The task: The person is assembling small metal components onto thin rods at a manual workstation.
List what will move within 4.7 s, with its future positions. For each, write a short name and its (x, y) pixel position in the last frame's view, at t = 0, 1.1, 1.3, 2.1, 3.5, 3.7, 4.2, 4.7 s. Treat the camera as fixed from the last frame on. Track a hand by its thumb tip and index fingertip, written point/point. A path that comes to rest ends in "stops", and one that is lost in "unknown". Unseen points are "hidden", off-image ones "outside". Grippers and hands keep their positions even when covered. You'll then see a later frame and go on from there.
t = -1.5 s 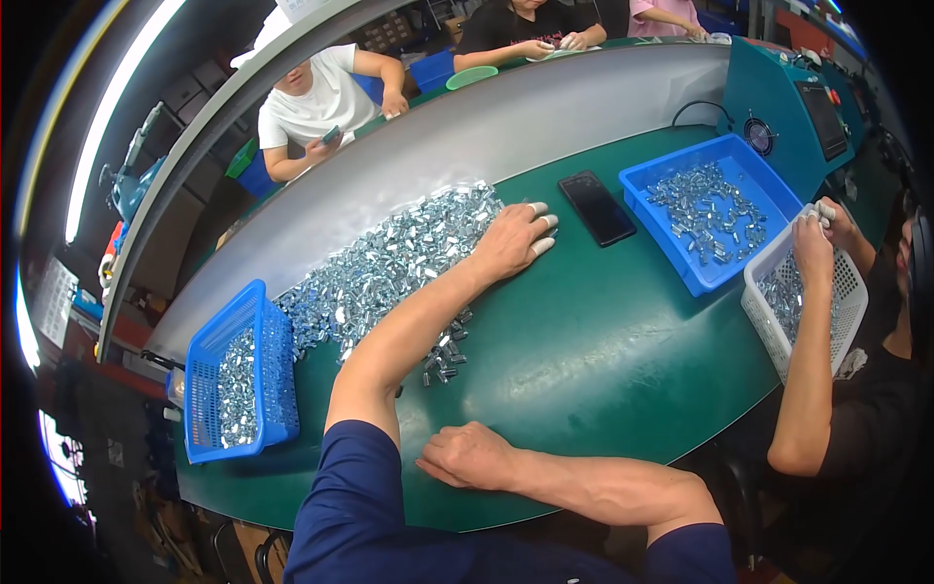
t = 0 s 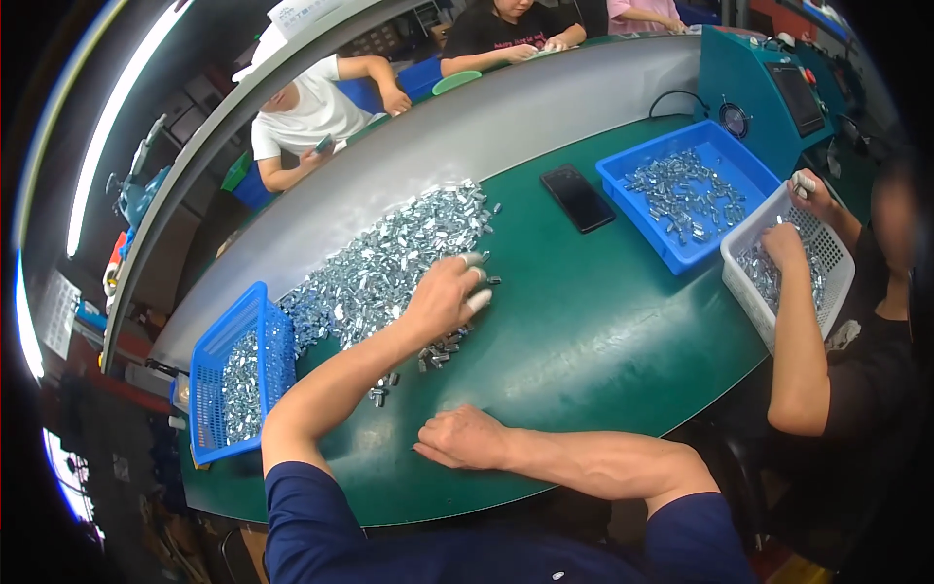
thin metal rod: hidden (416, 450) (419, 454) (427, 430) (412, 437) (412, 439) (419, 446) (412, 448)
left hand: (487, 293)/(483, 278) (502, 296)/(499, 278) (493, 317)/(488, 307) (374, 440)/(366, 419) (404, 450)/(399, 433) (406, 450)/(405, 436) (411, 455)/(409, 444) (410, 454)/(412, 444)
right hand: (420, 448)/(440, 443) (423, 449)/(442, 444) (425, 451)/(443, 445) (435, 426)/(446, 422) (424, 443)/(423, 438) (423, 436)/(421, 431) (423, 451)/(435, 450) (418, 452)/(416, 445)

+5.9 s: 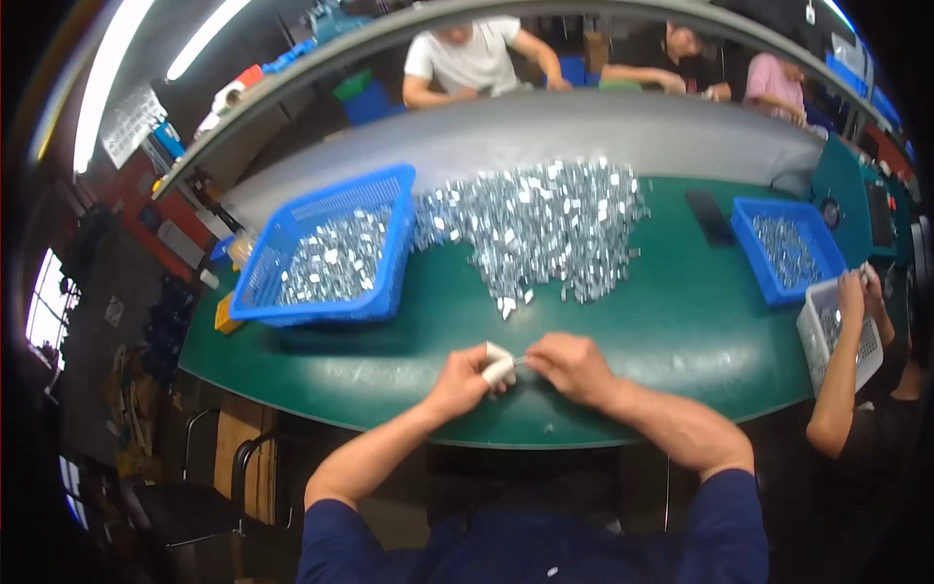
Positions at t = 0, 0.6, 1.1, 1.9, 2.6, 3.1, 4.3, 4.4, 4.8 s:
thin metal rod: (522, 359) (528, 332) (533, 318) (536, 328) (537, 341) (536, 341) (532, 321) (532, 324) (526, 334)
small silver coupling nut: hidden hidden hidden hidden hidden hidden hidden (482, 295) (505, 337)
left hand: (509, 369)/(511, 367) (418, 301)/(414, 287) (499, 328)/(492, 315) (512, 338)/(513, 325) (528, 349)/(526, 334) (520, 348)/(518, 344) (476, 303)/(481, 286) (476, 305)/(478, 291) (501, 347)/(498, 335)
right hand: (530, 361)/(533, 357) (544, 324)/(545, 355) (550, 317)/(549, 325) (553, 322)/(553, 331) (545, 331)/(548, 354) (540, 344)/(544, 338) (553, 314)/(551, 342) (552, 315)/(550, 342) (545, 329)/(548, 344)

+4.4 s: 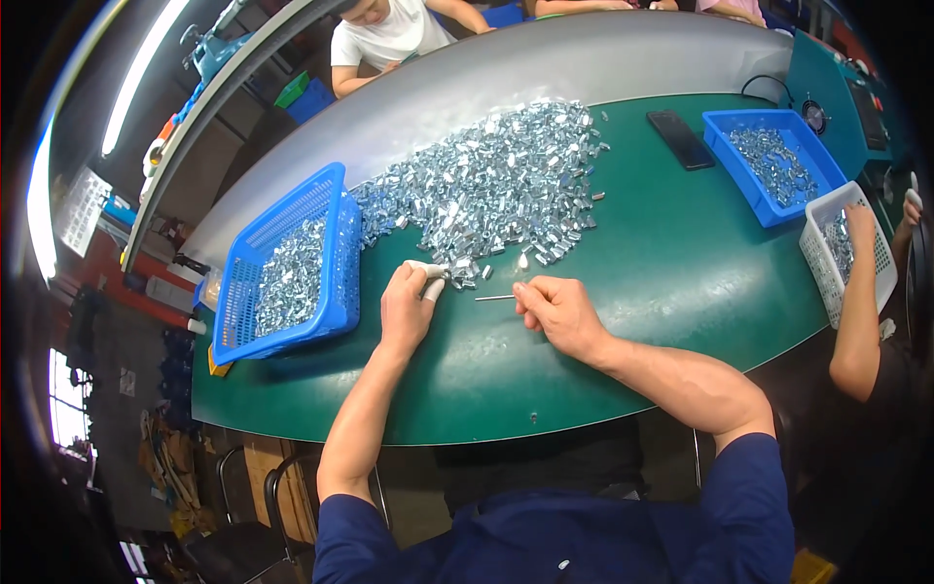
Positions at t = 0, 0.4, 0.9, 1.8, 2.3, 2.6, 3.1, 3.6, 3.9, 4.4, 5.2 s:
thin metal rod: (498, 298) (493, 310) (503, 328) (502, 320) (491, 301) (484, 304) (493, 298) (497, 311) (499, 314) (500, 322) (492, 316)
small silver coupling nut: (444, 274) (474, 316) (496, 332) (492, 323) hidden hidden hidden hidden hidden hidden hidden
small silver coupling nut: hidden hidden hidden hidden hidden hidden (467, 300) (475, 313) (478, 318) (488, 323) (486, 317)
left hand: (440, 286)/(438, 272) (473, 327)/(465, 317) (492, 341)/(492, 324) (492, 330)/(486, 320) (383, 309)/(377, 299) (390, 284)/(389, 262) (459, 310)/(456, 299) (470, 320)/(466, 308) (478, 328)/(474, 316) (493, 332)/(487, 317) (488, 324)/(487, 312)
right hand: (516, 285)/(523, 313) (511, 302)/(520, 316) (508, 323)/(516, 324) (503, 316)/(514, 321) (510, 298)/(516, 309) (508, 299)/(513, 310) (514, 296)/(519, 301) (520, 304)/(524, 306) (519, 309)/(525, 312) (508, 318)/(523, 330) (499, 317)/(508, 316)

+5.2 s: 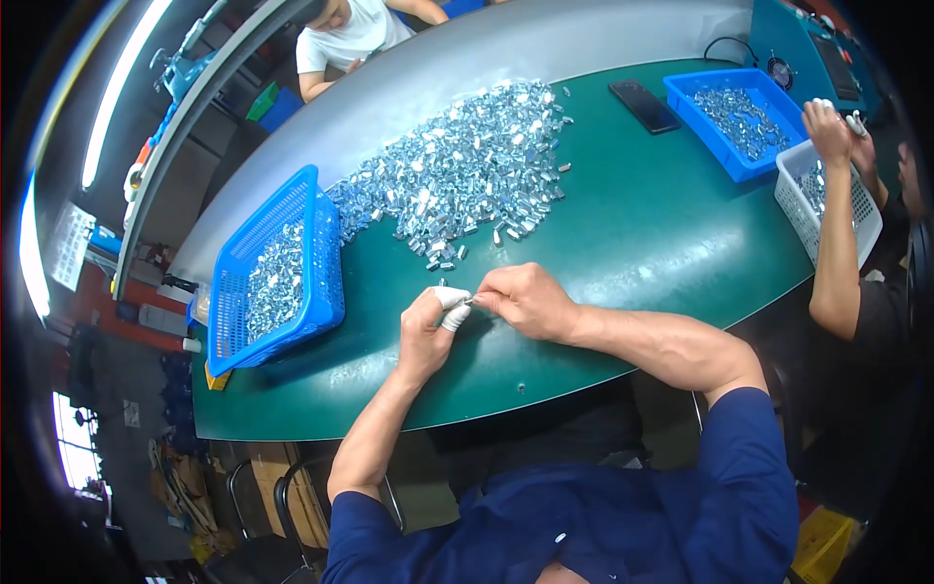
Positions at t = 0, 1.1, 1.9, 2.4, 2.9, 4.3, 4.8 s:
thin metal rod: (471, 301) (467, 299) (485, 292) (487, 300) (486, 328) (499, 318) (501, 315)
small silver coupling nut: hidden (442, 279) (468, 295) (482, 304) (482, 339) (490, 319) (496, 317)
left hand: (469, 309)/(466, 298) (444, 285)/(442, 272) (468, 299)/(463, 288) (476, 312)/(478, 299) (479, 343)/(480, 333) (481, 320)/(482, 314) (482, 321)/(486, 314)
right hand: (478, 301)/(487, 299) (487, 290)/(497, 295) (494, 281)/(507, 306) (492, 292)/(504, 306) (494, 333)/(500, 327) (504, 317)/(509, 320) (503, 312)/(508, 316)

